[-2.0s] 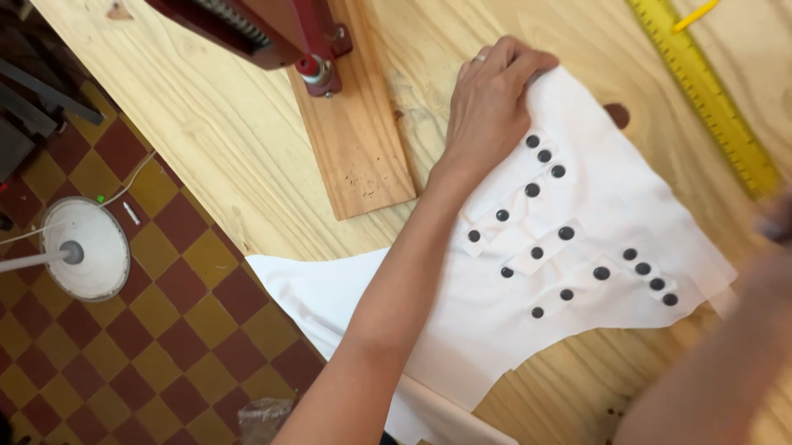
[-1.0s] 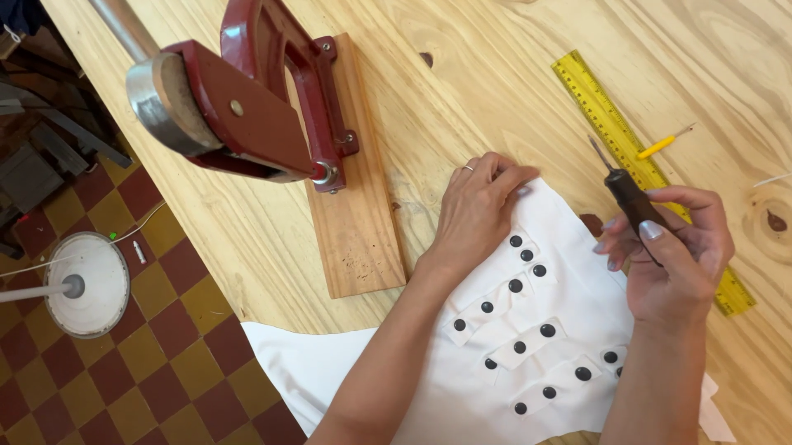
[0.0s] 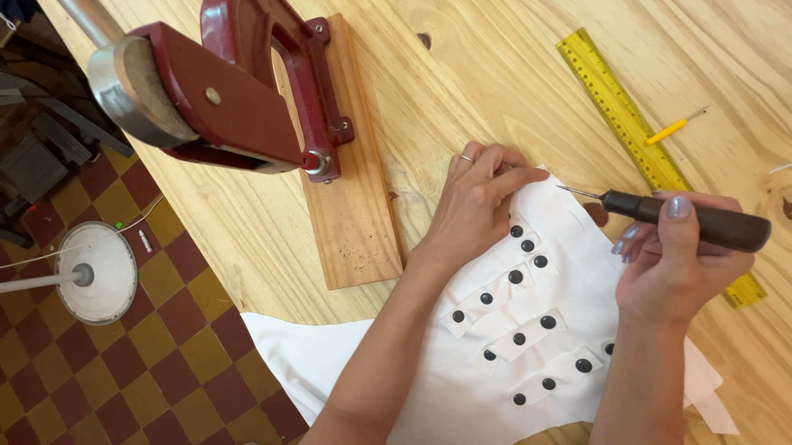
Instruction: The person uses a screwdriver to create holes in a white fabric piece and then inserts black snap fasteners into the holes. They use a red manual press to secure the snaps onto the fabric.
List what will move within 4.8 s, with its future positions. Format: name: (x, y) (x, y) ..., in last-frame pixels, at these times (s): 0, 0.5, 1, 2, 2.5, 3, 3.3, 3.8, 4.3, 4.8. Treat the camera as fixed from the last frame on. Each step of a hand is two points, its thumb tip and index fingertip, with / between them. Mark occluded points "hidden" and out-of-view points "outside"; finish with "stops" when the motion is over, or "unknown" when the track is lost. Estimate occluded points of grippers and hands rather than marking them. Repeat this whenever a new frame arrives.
dark-handled awl (screwdriver): (683, 218) (651, 217) (639, 216) (638, 225) (639, 224) (637, 224) (636, 222) (632, 219) (574, 224) (510, 226)
left hand: (504, 193)/(544, 178) (523, 197)/(537, 182) (497, 200)/(539, 174) (510, 195)/(534, 172) (515, 195)/(534, 184) (506, 195)/(540, 184) (531, 189)/(539, 190) (528, 172)/(533, 171) (501, 165)/(516, 177) (481, 152)/(496, 173)
right hand: (679, 198)/(669, 207) (632, 190)/(636, 206) (615, 190)/(625, 203) (612, 209)/(619, 208) (613, 203)/(620, 206) (611, 210)/(620, 206) (610, 206)/(618, 209) (619, 213)/(615, 196) (563, 225)/(562, 202) (501, 221)/(512, 195)

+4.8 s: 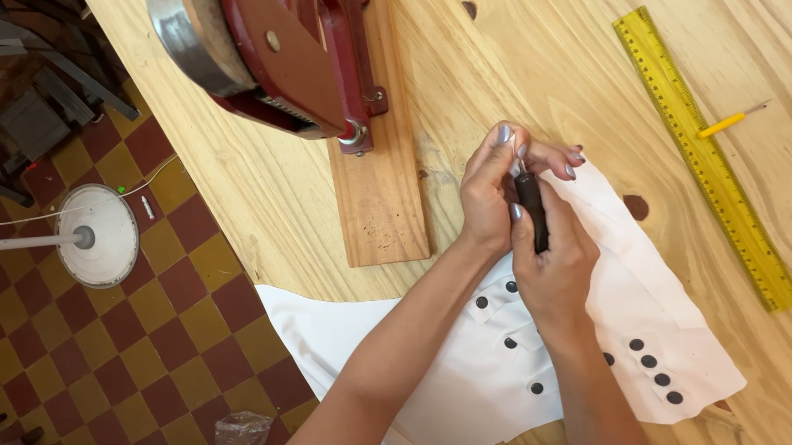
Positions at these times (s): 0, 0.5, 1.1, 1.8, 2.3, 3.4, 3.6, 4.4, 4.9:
white fabric piece with black snaps: (532, 339) (528, 340) (521, 337) (522, 338) (523, 341) (527, 332) (528, 332) (532, 330) (557, 329)
dark-handled awl (screwdriver): (532, 210) (533, 207) (529, 205) (523, 204) (526, 205) (549, 202) (563, 201) (563, 203) (693, 195)
left hand: (509, 131)/(523, 153) (525, 127)/(542, 156) (514, 136)/(534, 156) (512, 125)/(516, 133) (504, 130)/(530, 155) (525, 156)/(536, 116) (547, 145)/(550, 128) (541, 128)/(530, 114) (537, 122)/(534, 122)
right hand: (523, 204)/(538, 178) (531, 196)/(543, 165) (522, 196)/(537, 165) (516, 197)/(532, 167) (519, 198)/(533, 168) (544, 195)/(562, 165) (550, 194)/(576, 163) (549, 199)/(564, 174) (697, 191)/(747, 165)

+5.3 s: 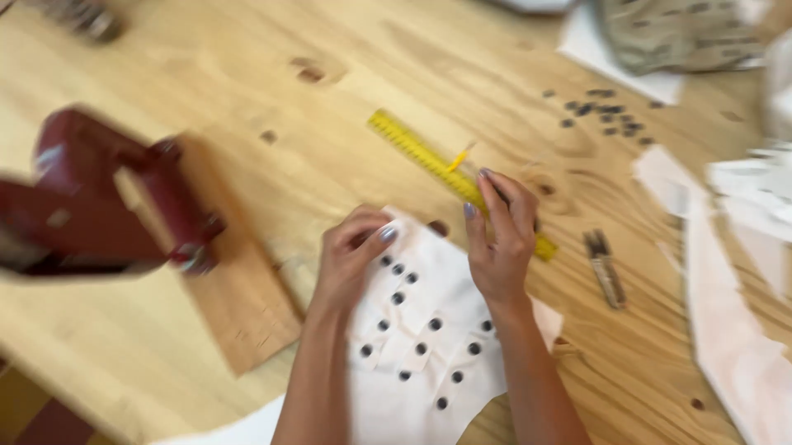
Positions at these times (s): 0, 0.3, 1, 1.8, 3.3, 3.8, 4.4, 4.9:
white fabric piece with black snaps: (421, 349) (412, 349) (419, 348) (414, 351) (416, 345) (405, 353) stops
black snap cap: hidden hidden hidden hidden (554, 139) (400, 244) stops
left hand: (392, 231)/(392, 228) (362, 213)/(366, 208) (395, 262)/(408, 259) (396, 249)/(400, 242) (395, 226)/(401, 223) (395, 235)/(395, 220) (391, 240)/(387, 225) (395, 241)/(392, 225)
right hand: (471, 205)/(474, 176) (426, 244)/(410, 206) (569, 330)/(553, 322) (610, 116)/(609, 109) (553, 141)/(562, 139) (402, 239)/(408, 241) stops

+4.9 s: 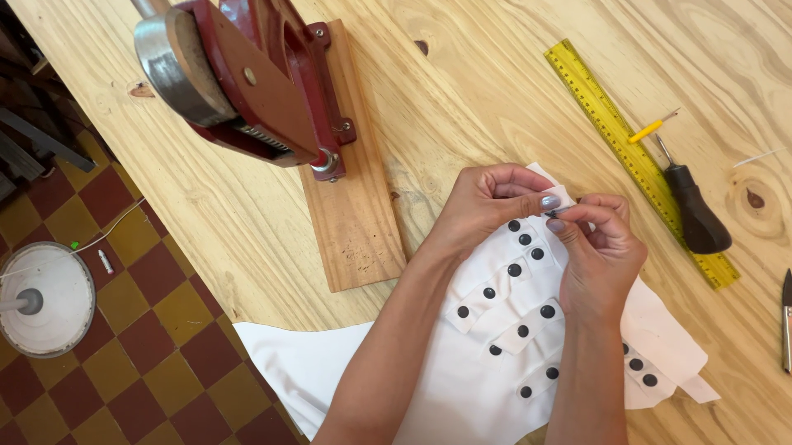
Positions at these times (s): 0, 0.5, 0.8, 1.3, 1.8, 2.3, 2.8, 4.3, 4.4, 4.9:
left hand: (557, 211)/(554, 190) (559, 206)/(559, 185) (551, 213)/(555, 206) (561, 219)/(527, 236) (540, 231)/(535, 241) (533, 205)/(538, 212) (530, 195)/(520, 184) (546, 208)/(544, 189) (542, 201)/(539, 186) (533, 238)/(544, 262)
right hand: (547, 211)/(564, 213) (557, 201)/(587, 181) (586, 205)/(576, 220) (579, 210)/(568, 227) (560, 213)/(553, 236) (542, 230)/(543, 241) (521, 226)/(521, 236) (561, 216)/(575, 208) (562, 212)/(564, 220) (564, 208)/(560, 217)

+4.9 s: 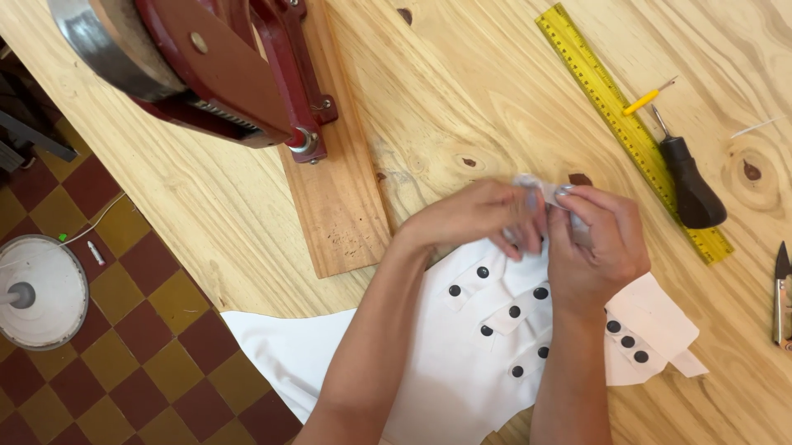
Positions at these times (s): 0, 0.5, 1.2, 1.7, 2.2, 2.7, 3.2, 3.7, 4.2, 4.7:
left hand: (532, 220)/(543, 243) (535, 190)/(508, 213) (530, 211)/(545, 228) (533, 218)/(547, 230) (528, 212)/(525, 228) (524, 217)/(521, 230) (533, 215)/(522, 235) (535, 209)/(534, 217) (539, 209)/(537, 213) (534, 205)/(542, 212)
right hand: (563, 186)/(559, 196) (550, 204)/(542, 202) (544, 207)/(554, 201) (551, 210)/(560, 196) (548, 209)/(558, 198) (549, 207)/(558, 199) (539, 205)/(550, 198) (572, 205)/(578, 184) outside outside

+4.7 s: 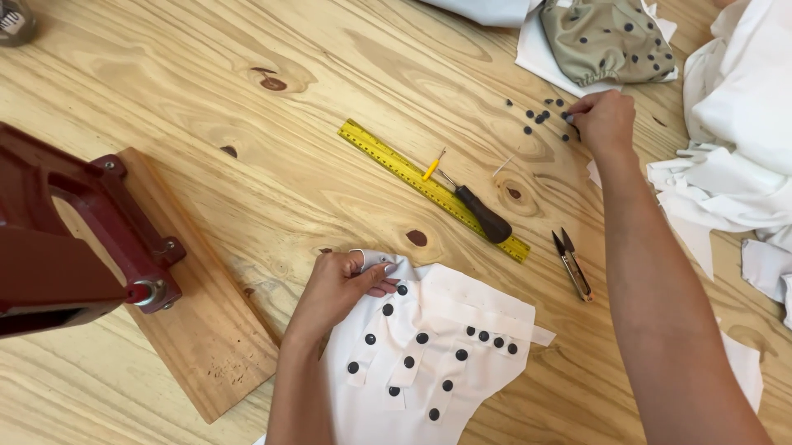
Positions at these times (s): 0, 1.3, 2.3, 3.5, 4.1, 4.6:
black snap socket: (569, 117) (430, 187) (380, 255) stops
left hand: (386, 269)/(396, 270) (388, 259)/(388, 270) (384, 267)/(386, 271) (374, 260)/(383, 272) (375, 260)/(378, 280) (375, 268)/(377, 287)
right hand: (572, 117)/(567, 110) (438, 192)/(442, 175) (385, 260)/(386, 249) (387, 251)/(377, 243) (389, 250)/(383, 238) (384, 260)/(383, 239)

